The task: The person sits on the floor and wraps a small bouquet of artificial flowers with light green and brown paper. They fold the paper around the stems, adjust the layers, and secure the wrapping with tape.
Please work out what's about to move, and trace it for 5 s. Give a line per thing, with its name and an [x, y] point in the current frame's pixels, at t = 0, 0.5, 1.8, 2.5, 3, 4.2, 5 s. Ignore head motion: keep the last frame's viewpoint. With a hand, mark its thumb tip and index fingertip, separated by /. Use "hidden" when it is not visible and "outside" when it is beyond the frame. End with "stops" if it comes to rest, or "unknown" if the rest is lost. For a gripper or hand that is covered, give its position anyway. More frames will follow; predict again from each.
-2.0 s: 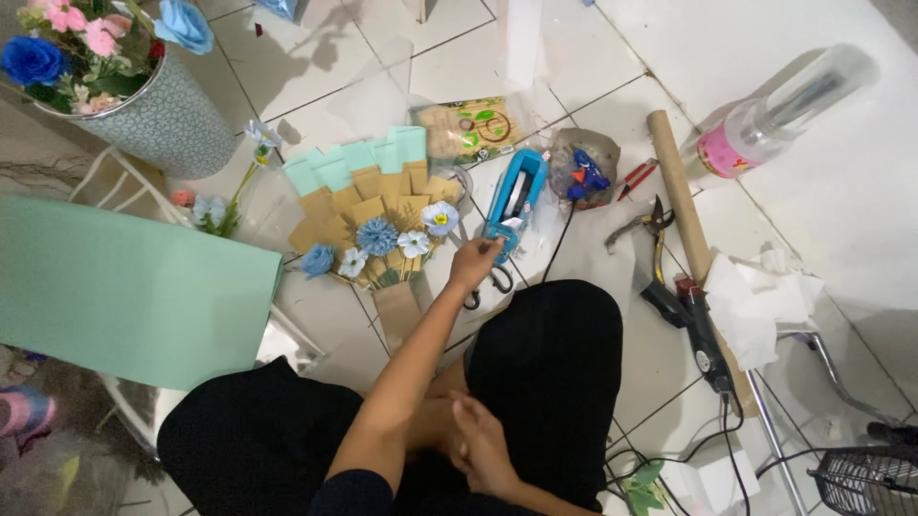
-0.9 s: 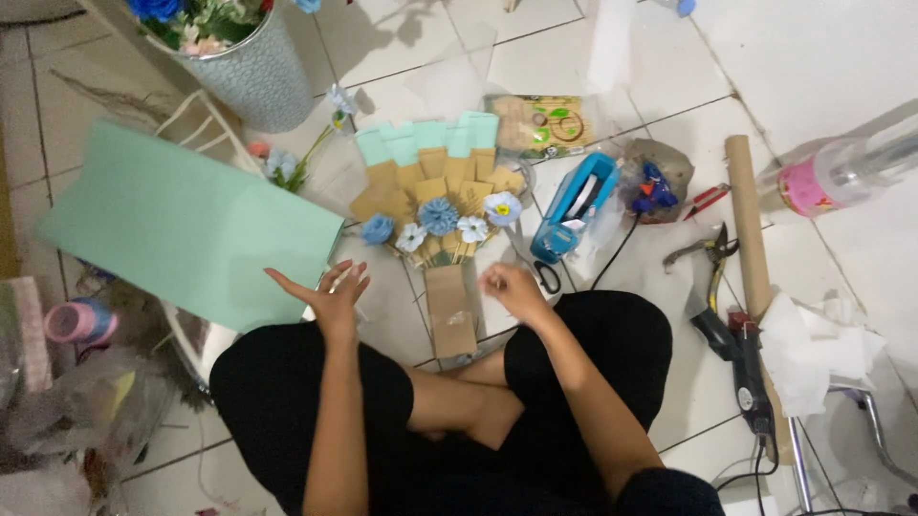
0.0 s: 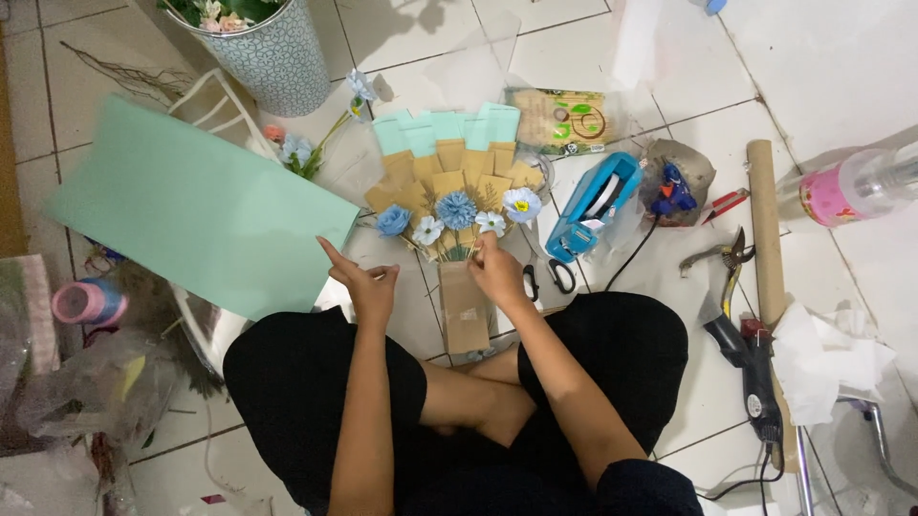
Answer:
blue flower bouquet wrapped in green and brown paper: [455, 206] [455, 206] [455, 193] [450, 186] [450, 174] [468, 173] [459, 167]
left hand: [392, 266]/[318, 239] [384, 273]/[328, 239] [408, 257]/[351, 231] [439, 265]/[384, 258] [433, 256]/[360, 253] [425, 258]/[358, 249] [432, 255]/[372, 247]
right hand: [471, 264]/[478, 248] [463, 264]/[470, 248] [448, 284]/[464, 252] [452, 285]/[463, 256] [464, 278]/[479, 247] [463, 287]/[460, 253] [468, 275]/[464, 248]

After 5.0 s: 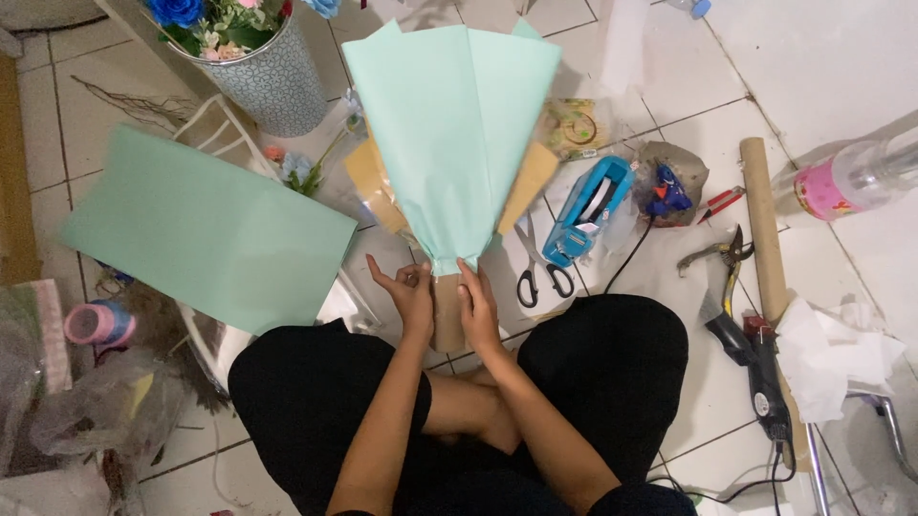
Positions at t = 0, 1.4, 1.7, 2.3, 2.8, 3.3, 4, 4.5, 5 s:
blue flower bouquet wrapped in green and brown paper: [450, 178] [464, 183] [457, 182] [455, 189] [472, 193] [465, 194] [459, 187] stops
left hand: [426, 265]/[367, 259] [420, 268]/[368, 257] [419, 267]/[364, 254] [429, 264]/[371, 257] [433, 264]/[388, 255] [420, 264]/[393, 257] [420, 262]/[403, 262] [422, 260]/[402, 261] [430, 260]/[393, 256]
right hand: [461, 283]/[456, 256] [450, 293]/[459, 265] [453, 294]/[459, 267] [431, 303]/[455, 262] [445, 301]/[464, 265] [449, 299]/[463, 262] [462, 287]/[476, 261] [461, 289]/[474, 262] [466, 290]/[482, 265]

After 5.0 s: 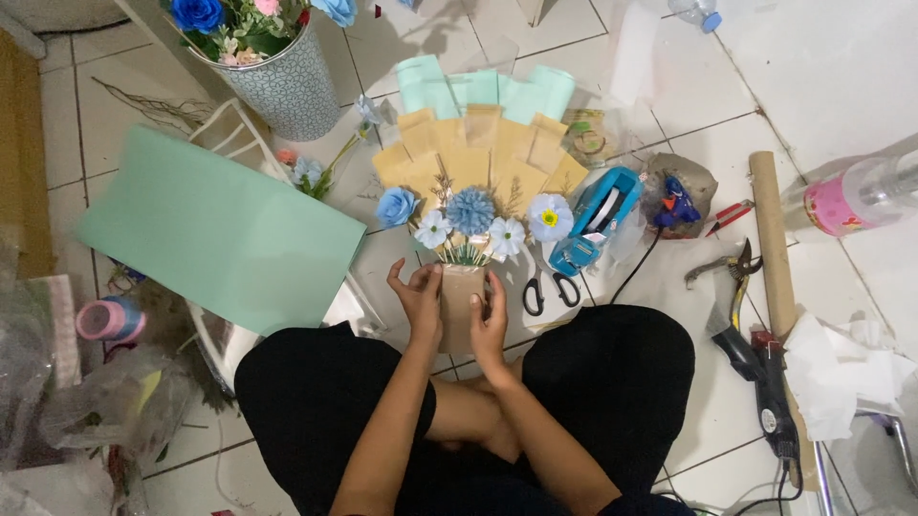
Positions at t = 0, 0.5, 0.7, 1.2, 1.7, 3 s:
blue flower bouquet wrapped in green and brown paper: [472, 193] [464, 192] [461, 191] [457, 189] [454, 188] [451, 215]
left hand: [439, 265]/[403, 261] [445, 267]/[403, 257] [445, 267]/[404, 258] [445, 269]/[405, 261] [438, 270]/[400, 260] [459, 285]/[434, 276]
right hand: [475, 297]/[491, 272] [477, 294]/[471, 268] [471, 293]/[468, 268] [444, 305]/[465, 267] [449, 305]/[466, 266] [459, 299]/[480, 270]

